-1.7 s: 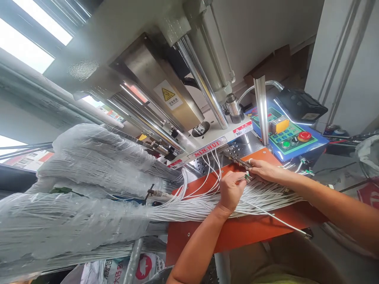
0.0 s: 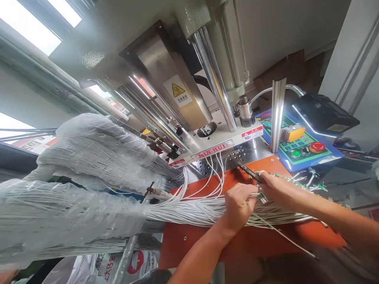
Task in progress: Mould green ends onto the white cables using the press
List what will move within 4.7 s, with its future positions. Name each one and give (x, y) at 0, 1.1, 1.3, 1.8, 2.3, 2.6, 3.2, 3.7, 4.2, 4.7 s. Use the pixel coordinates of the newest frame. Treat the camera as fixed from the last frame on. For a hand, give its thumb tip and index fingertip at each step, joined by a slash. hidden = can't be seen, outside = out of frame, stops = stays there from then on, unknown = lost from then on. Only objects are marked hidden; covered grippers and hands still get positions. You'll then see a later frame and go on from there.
metal mould insert bar: (251, 174) (264, 194) (262, 193) (262, 192) (261, 192) (262, 192) (261, 194) (263, 197) (264, 198) (261, 195)
small bunch of white cables with green ends: (253, 201) (252, 208) (256, 215) (262, 217) (261, 218) (261, 219) (258, 215) (254, 208) (255, 209) (248, 210)
left hand: (253, 195)/(260, 192) (259, 200)/(255, 196) (262, 215)/(260, 213) (260, 216)/(266, 217) (260, 216)/(266, 216) (261, 216)/(267, 217) (263, 212)/(263, 212) (261, 188)/(268, 185) (265, 190)/(269, 178) (251, 197)/(254, 194)
right hand: (259, 189)/(264, 188) (270, 223)/(267, 204) (272, 222)/(267, 197) (273, 224)/(268, 202) (272, 223)/(268, 207) (272, 223)/(267, 208) (271, 223)/(265, 203) (269, 223)/(265, 197) (269, 223)/(265, 197) (271, 223)/(264, 203)

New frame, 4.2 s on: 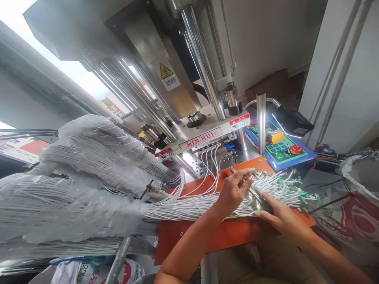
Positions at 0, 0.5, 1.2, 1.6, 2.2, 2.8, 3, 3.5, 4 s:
small bunch of white cables with green ends: (244, 196) (239, 200) (242, 203) (241, 202) (238, 202) (235, 201) stops
left hand: (251, 179)/(255, 170) (241, 189)/(244, 187) (241, 198)/(248, 196) (239, 195)/(246, 194) (254, 189)/(258, 184) (237, 186)/(242, 189) stops

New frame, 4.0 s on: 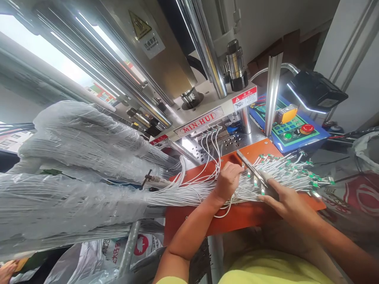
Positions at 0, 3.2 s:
left hand: (240, 171)/(246, 173) (214, 143)/(217, 149)

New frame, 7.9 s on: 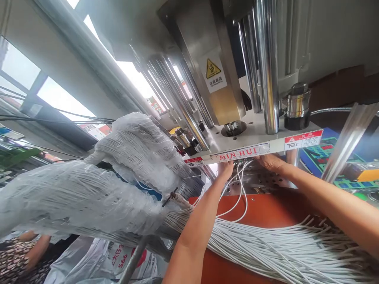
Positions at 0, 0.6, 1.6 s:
metal mould insert bar: hidden (234, 164) (249, 160)
left hand: (231, 159)/(232, 155) (226, 168)/(230, 162) (243, 173)/(243, 165)

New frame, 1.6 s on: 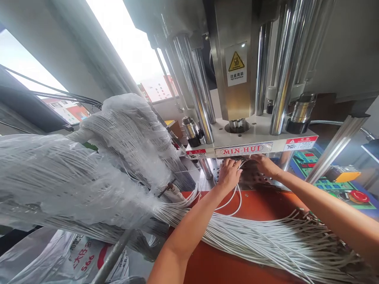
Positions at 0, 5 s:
left hand: (241, 171)/(241, 163) (238, 223)/(238, 222)
right hand: (257, 164)/(244, 159) (331, 268)/(308, 231)

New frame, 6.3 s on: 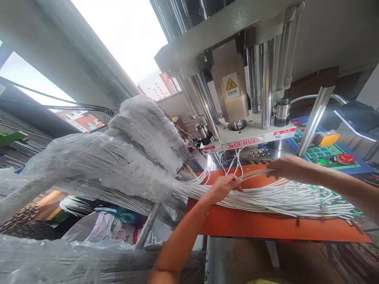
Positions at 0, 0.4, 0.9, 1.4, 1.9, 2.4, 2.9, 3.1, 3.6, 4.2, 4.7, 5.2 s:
small bunch of white cables with green ends: (250, 175) (257, 203) (264, 198) (251, 193) (250, 193) (253, 192) (255, 192) (255, 192) (256, 194) (256, 193) (256, 192) (254, 189)
left hand: (241, 180)/(240, 186) (270, 214)/(267, 207) (280, 185)/(278, 192) (267, 173)/(263, 176) (262, 175)/(261, 173) (263, 171)/(261, 170) (268, 173)/(267, 174) (268, 173)/(265, 176) (268, 174)/(265, 177) (268, 174)/(265, 175) (268, 173)/(266, 171) (261, 168)/(260, 166)
right hand: (270, 173)/(277, 177) (269, 194)/(273, 199) (281, 174)/(266, 171) (280, 158)/(273, 155) (273, 172)/(268, 172) (273, 175)/(270, 173) (273, 174)/(267, 172) (272, 174)/(268, 172) (272, 174)/(268, 173) (270, 175)/(269, 174) (266, 173)/(270, 173) (267, 174)/(268, 173)

